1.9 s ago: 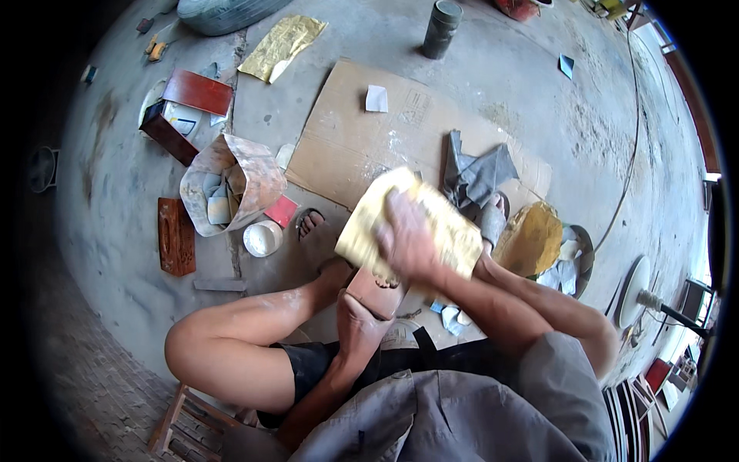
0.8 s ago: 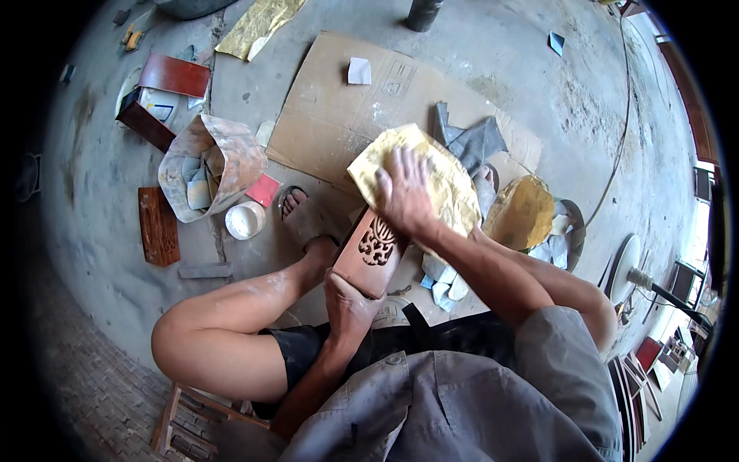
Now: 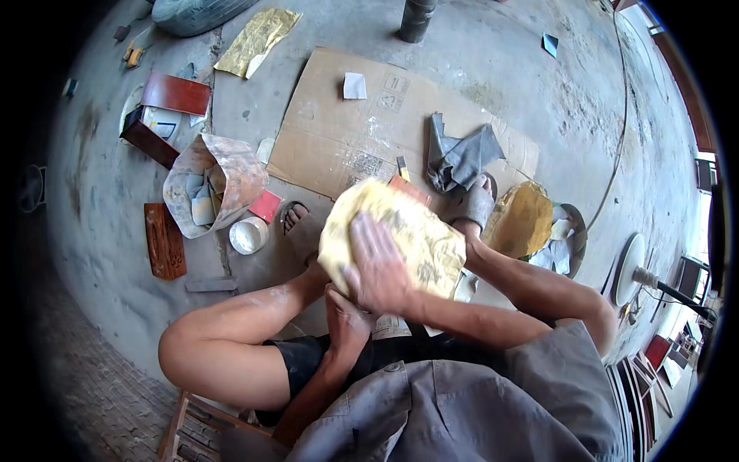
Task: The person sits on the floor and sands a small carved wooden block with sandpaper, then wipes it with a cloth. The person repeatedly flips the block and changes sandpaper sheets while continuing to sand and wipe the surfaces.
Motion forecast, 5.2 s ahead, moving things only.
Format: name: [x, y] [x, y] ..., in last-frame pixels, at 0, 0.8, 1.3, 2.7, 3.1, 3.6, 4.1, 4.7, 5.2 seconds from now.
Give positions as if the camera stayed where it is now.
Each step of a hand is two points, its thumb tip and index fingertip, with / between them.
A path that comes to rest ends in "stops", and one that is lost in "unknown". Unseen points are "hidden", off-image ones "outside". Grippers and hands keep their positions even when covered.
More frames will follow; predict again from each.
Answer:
carved wooden tissue box: [404, 194] [370, 267] [378, 250] [360, 225] [366, 229] [352, 250] [351, 263] [375, 196] [365, 263]
yellow sandpaper sheet: [391, 245] [399, 209] [417, 192] [463, 162] [434, 193] [392, 203] [384, 203] [351, 261] [393, 204]
left hand: [380, 299]/[345, 284] [381, 297]/[347, 281] [382, 295]/[347, 281] [316, 243]/[333, 235] [315, 251]/[341, 241] [308, 254]/[335, 242] [316, 262]/[340, 242] [302, 270]/[319, 239] [316, 267]/[346, 250]
right hand: [357, 224]/[376, 190] [361, 223]/[378, 188] [371, 194]/[389, 165] [473, 185]/[466, 187] [424, 200]/[422, 196] [346, 186]/[361, 168] [338, 200]/[343, 170] [318, 272]/[306, 242] [344, 229]/[343, 207]

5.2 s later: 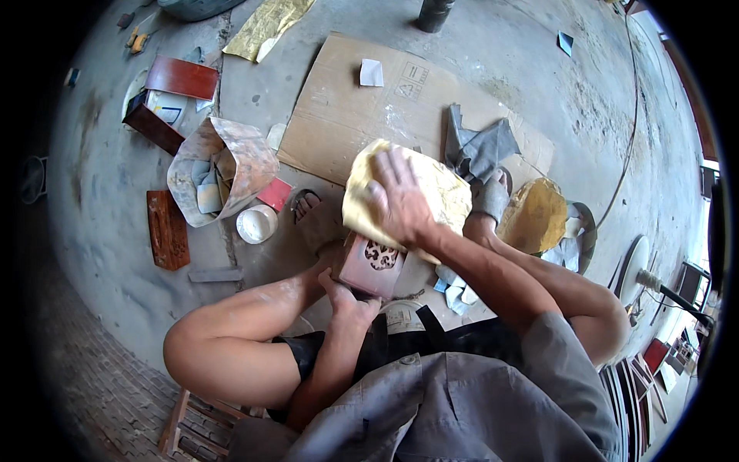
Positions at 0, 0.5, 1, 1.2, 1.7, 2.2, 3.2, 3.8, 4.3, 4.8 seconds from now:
carved wooden tissue box: [375, 256] [401, 178] [372, 260] [399, 180] [373, 262] [374, 255] [399, 192] [396, 225] [438, 248] [419, 345]
yellow sandpaper sheet: [406, 196] [387, 236] [408, 203] [391, 245] [402, 204] [399, 193] [380, 257] [453, 220] [487, 293] [457, 387]
left hand: [326, 261]/[356, 244] [324, 264]/[352, 248] [325, 265]/[352, 246] [322, 266]/[354, 243] [325, 265]/[353, 247] [324, 265]/[355, 247] [322, 274]/[346, 237] [331, 250]/[365, 233] [336, 202]/[348, 210] [465, 264]/[450, 293]
right hand: [356, 222]/[355, 199] [343, 240]/[359, 196] [362, 204]/[385, 169] [345, 236]/[369, 194] [357, 210]/[366, 180] [357, 199]/[361, 179] [334, 275]/[338, 227] [453, 185]/[435, 185] [460, 289]/[465, 265] [455, 376]/[440, 375]

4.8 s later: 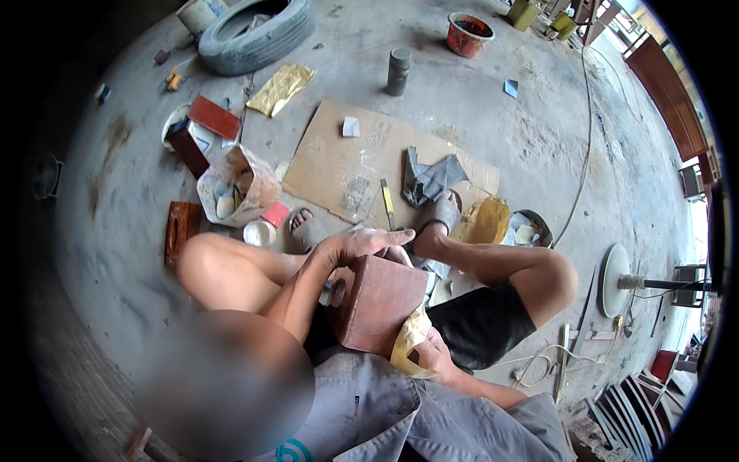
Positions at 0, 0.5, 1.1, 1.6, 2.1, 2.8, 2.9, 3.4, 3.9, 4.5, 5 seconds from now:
carved wooden tissue box: [375, 303] [378, 318] [378, 332] hidden hidden hidden [379, 332] hidden hidden [383, 321] [405, 319]
yellow sandpaper sheet: [412, 343] [483, 293] [414, 282] [389, 286] [392, 283] [392, 290] [419, 280] [392, 289] [393, 289] [413, 278] [439, 299]
left hand: [406, 232]/[403, 268] [416, 264]/[408, 281] [409, 260]/[410, 268] [405, 256]/[407, 264] [405, 253]/[406, 261] [402, 252]/[403, 259] [397, 251]/[399, 258] [394, 251]/[396, 257] [392, 251]/[394, 256] [387, 257]/[388, 262] [413, 266]/[416, 263]
right hand: [408, 331]/[394, 330] [493, 293]/[487, 280] [336, 286]/[346, 251] [309, 342]/[287, 287] [306, 356]/[279, 295] [333, 359]/[302, 308] [333, 334]/[308, 272] [312, 328]/[289, 272] [305, 358]/[279, 305] [364, 213]/[350, 210] [424, 294]/[412, 274]

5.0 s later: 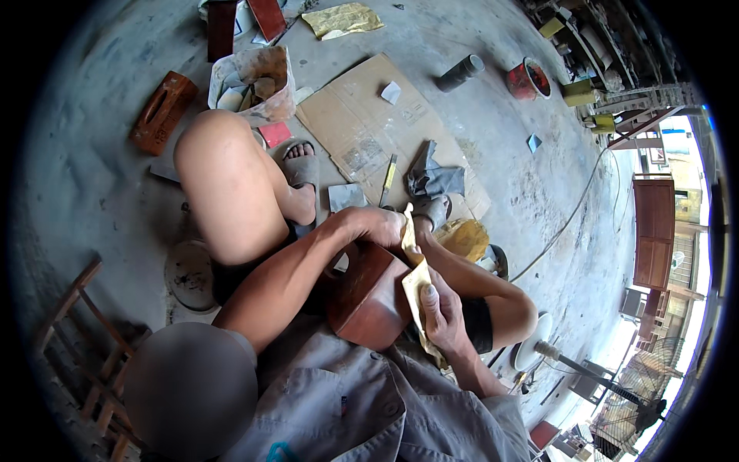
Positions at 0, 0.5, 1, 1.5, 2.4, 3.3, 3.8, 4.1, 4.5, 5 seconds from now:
carved wooden tissue box: [369, 296] [361, 322] [364, 311] [367, 299] [415, 246] [463, 161] outside [107, 178] [131, 234] [141, 244]
yellow sandpaper sheet: [419, 291] [405, 236] [367, 253] [410, 245] stops
left hand: [400, 250]/[400, 247] [408, 266]/[397, 264] [406, 271]/[395, 269] [410, 266]/[400, 262] [409, 159]/[405, 165] [394, 130]/[398, 130] [61, 102]/[101, 70] [89, 229]/[100, 217] [123, 265]/[132, 259] [137, 275]/[147, 270]
right hand: [429, 285]/[416, 260] [358, 247]/[360, 194] [317, 330]/[302, 271] [416, 212]/[425, 178] [473, 258]/[455, 235] [475, 216]/[494, 193] [513, 122]/[485, 105] [525, 185]/[521, 179] [509, 220]/[503, 212] [525, 221]/[521, 223]

